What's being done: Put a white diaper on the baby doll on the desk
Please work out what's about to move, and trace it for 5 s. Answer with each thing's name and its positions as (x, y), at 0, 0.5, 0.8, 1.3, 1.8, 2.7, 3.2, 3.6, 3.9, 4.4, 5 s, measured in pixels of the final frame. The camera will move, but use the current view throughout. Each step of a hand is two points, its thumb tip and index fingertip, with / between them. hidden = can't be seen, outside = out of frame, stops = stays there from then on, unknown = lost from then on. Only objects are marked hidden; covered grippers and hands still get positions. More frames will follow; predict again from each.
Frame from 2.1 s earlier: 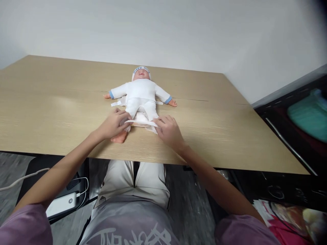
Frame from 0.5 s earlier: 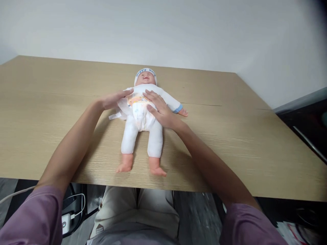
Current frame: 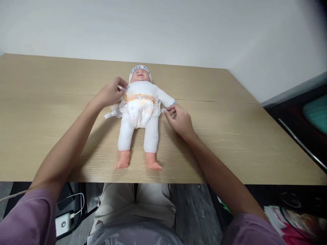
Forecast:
left hand: (129, 91)/(128, 88) (156, 106)/(155, 101) (157, 107)/(154, 99) (155, 111)/(155, 100) (156, 113)/(155, 103) (154, 111)/(157, 92) (155, 105)/(157, 84) (112, 101)/(109, 104) (116, 113)/(110, 114) (115, 98)/(108, 106) (125, 93)/(124, 96)
right hand: (164, 110)/(166, 110) (161, 110)/(165, 109) (160, 111)/(163, 111) (160, 104)/(163, 112) (162, 102)/(166, 111) (150, 96)/(154, 104) (156, 112)/(149, 100) (154, 113)/(146, 100) (148, 104)/(143, 95) (122, 107)/(123, 104) (127, 96)/(124, 85)

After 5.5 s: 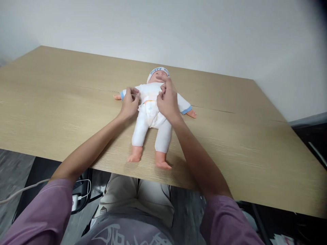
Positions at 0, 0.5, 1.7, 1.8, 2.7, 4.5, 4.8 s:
left hand: (143, 90)/(139, 91) (150, 132)/(146, 133) (151, 122)/(141, 120) (151, 122)/(137, 119) (150, 124)/(143, 117) (147, 111)/(144, 118) unknown
right hand: (158, 90)/(155, 78) (159, 135)/(159, 135) (155, 128)/(159, 124) (156, 127)/(162, 122) (160, 122)/(164, 125) (165, 116)/(167, 126) (162, 118)/(165, 127)

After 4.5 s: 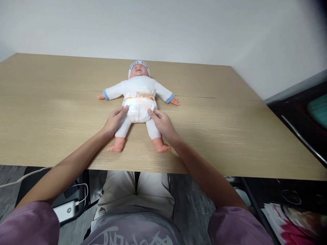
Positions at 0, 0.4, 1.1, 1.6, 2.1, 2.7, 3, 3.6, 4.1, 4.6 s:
baby doll in white outfit: (139, 95) (139, 95) (139, 95) (139, 95) (139, 95) (139, 95) (139, 95) (139, 96) (149, 111) outside
white diaper with orange print: (139, 108) (139, 108) (138, 107) (138, 107) (138, 109) (138, 108) (138, 108) (140, 107) (157, 121) outside
right hand: (147, 108)/(152, 119) (145, 111)/(150, 119) (140, 119)/(146, 122) (142, 116)/(144, 118) (143, 119)/(147, 117) (152, 119)/(151, 107) (164, 103)/(165, 96) (159, 95)/(163, 92) (161, 101)/(161, 100) (165, 197)/(158, 183)

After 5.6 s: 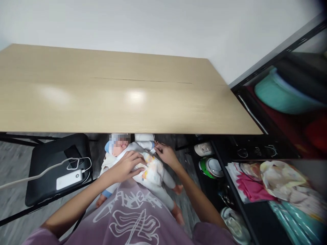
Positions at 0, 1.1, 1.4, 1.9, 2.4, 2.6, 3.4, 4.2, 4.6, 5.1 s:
baby doll in white outfit: (139, 165) (139, 167) (137, 166) (133, 162) (131, 169) (130, 169) (130, 169) (128, 172) (127, 173) (136, 167)
white diaper with orange print: (151, 173) (153, 176) (156, 174) (173, 183) (154, 148) (150, 148) hidden (149, 157) stops
left hand: (145, 170)/(147, 166) (159, 177)/(161, 167) (160, 167)/(161, 157) (159, 163)/(161, 155) (157, 181)/(160, 171) (157, 182)/(160, 171) (157, 182)/(159, 170) (148, 183)/(153, 174) (109, 180)/(102, 173) (111, 171)/(99, 156)
right hand: (154, 148)/(154, 152) (164, 180)/(166, 180) (162, 178)/(163, 181) (169, 180)/(169, 181) (155, 150)/(158, 146) (149, 148)/(154, 140) unknown

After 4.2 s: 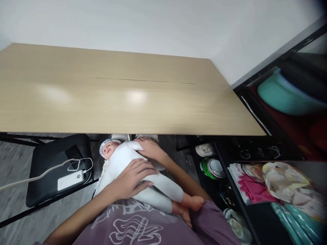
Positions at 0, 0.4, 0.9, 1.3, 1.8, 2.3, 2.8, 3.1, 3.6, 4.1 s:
baby doll in white outfit: (131, 173) (130, 174) (141, 168) (141, 136) (141, 126) (137, 97) (137, 84) (137, 83) stops
left hand: (151, 185)/(156, 175) (111, 180)/(103, 173) (113, 172)/(101, 157) (120, 131)/(114, 119) (120, 120)/(117, 116) (122, 93)/(118, 89) (124, 82)/(118, 76) (119, 84)/(112, 77) (111, 85)/(107, 78) (101, 79)/(100, 80)
right hand: (137, 149)/(134, 142) (130, 150)/(126, 145) (158, 144)/(150, 134) (161, 124)/(160, 119) (160, 118)/(160, 112) (152, 93)/(155, 90) (150, 82)/(153, 80) (155, 86)/(159, 82) (160, 86)/(160, 82) (166, 87)/(167, 86)

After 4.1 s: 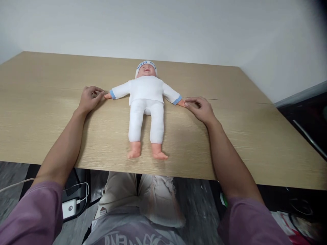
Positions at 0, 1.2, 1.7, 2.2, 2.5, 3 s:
white diaper with orange print: (160, 201) (160, 201) (160, 201) (167, 225) (154, 226) (145, 214)
left hand: (104, 93)/(103, 94) (119, 98)/(113, 88) (141, 210)/(143, 206) (168, 219)/(164, 204) outside/(150, 223) (138, 201)/(141, 184)
right hand: (185, 104)/(185, 102) (171, 100)/(178, 90) (186, 199)/(190, 188) (170, 209)/(171, 194) outside/(171, 234) (161, 205)/(168, 200)

